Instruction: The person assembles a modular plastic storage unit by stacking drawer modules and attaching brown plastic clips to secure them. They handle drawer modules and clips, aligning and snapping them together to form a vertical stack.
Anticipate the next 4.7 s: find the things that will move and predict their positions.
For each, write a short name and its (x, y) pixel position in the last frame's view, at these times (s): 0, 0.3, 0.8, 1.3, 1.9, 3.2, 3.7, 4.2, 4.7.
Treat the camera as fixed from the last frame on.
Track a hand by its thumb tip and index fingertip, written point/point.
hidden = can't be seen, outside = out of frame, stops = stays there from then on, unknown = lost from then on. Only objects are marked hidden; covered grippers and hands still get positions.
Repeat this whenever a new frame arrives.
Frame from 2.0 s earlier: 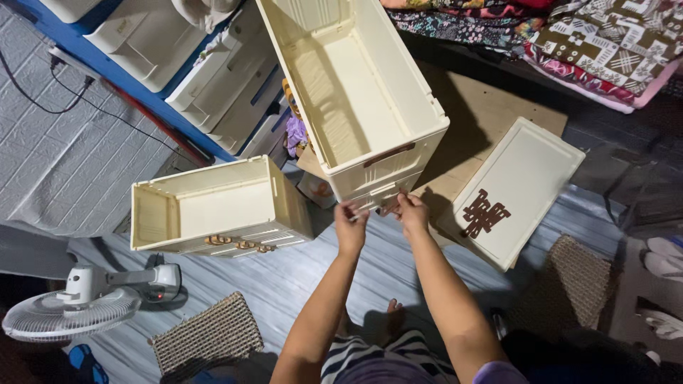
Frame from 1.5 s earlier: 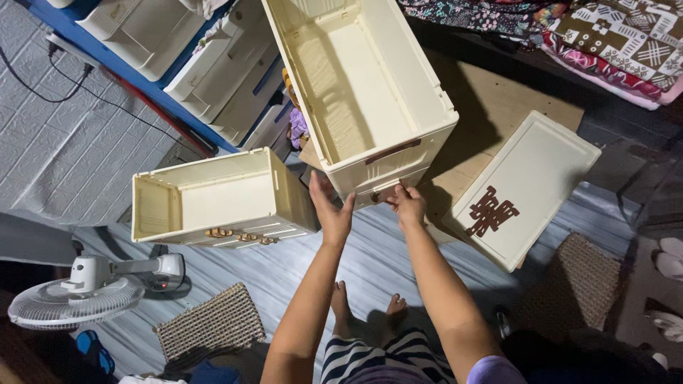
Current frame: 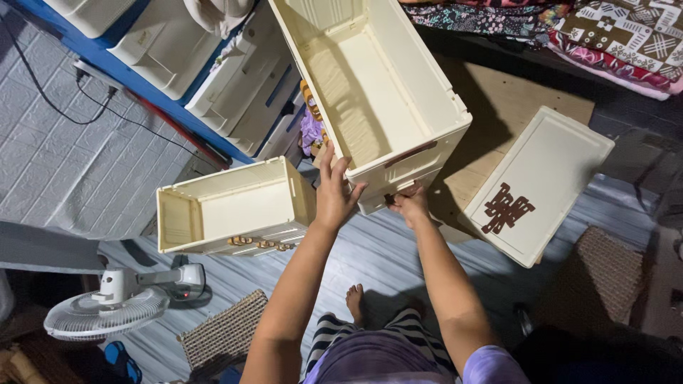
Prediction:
brown plastic clip: (398, 196) (396, 196) (395, 197) (393, 196) (387, 196) (382, 189) (395, 192) stops
left hand: (365, 186)/(347, 158) (365, 186)/(347, 159) (363, 186)/(347, 158) (361, 195)/(331, 158) (368, 204)/(343, 177) (361, 196)/(336, 176) (354, 199)/(333, 175) (349, 203)/(333, 176) (347, 197)/(329, 170)
right hand: (396, 197)/(404, 179) (395, 196)/(405, 178) (395, 196)/(407, 177) (390, 192)/(398, 178) (381, 195)/(381, 194) (374, 192)/(373, 192) (407, 187)/(408, 186) (404, 186)/(405, 178) (398, 192)/(398, 178)

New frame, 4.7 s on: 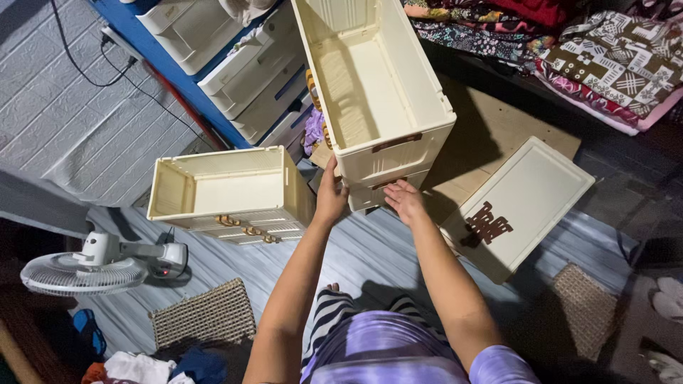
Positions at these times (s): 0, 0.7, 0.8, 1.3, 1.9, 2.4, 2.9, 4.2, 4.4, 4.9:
cream stacked drawer unit: (371, 96) (359, 91) (361, 89) (372, 93) (367, 104) (358, 111) (365, 117) (351, 104) (354, 106) (371, 109)
left hand: (347, 184)/(333, 157) (328, 139)/(324, 125) (333, 141)/(330, 126) (350, 151)/(352, 140) (327, 152)/(342, 145) (282, 152)/(295, 145) (258, 149)/(264, 142) (236, 117)/(255, 117) (237, 117)/(256, 117) (266, 95)/(281, 91)
right hand: (395, 190)/(397, 178) (426, 122)/(450, 101) (427, 121)/(453, 102) (450, 118)/(465, 101) (336, 133)/(346, 105) (375, 127)/(360, 111) (390, 135)/(375, 121) (259, 103)/(275, 98) (260, 105)/(271, 97) (269, 110)/(281, 102)

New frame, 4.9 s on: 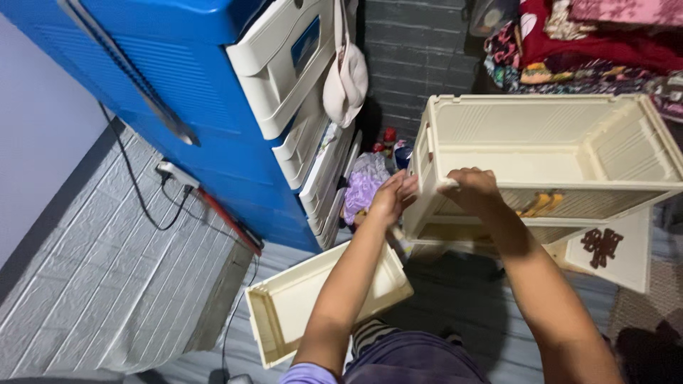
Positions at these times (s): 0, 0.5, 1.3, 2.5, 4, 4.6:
brown plastic clip: (411, 183) (421, 141) (424, 140) (425, 147) stops
left hand: (398, 178)/(404, 172) (426, 153)/(427, 145) (420, 153)/(423, 147) (419, 139)/(427, 136) (422, 131)/(424, 135) (420, 130)/(425, 134)
right hand: (440, 193)/(449, 182) (439, 193)/(446, 182) (442, 191)/(448, 179) (429, 125)/(435, 138) stops

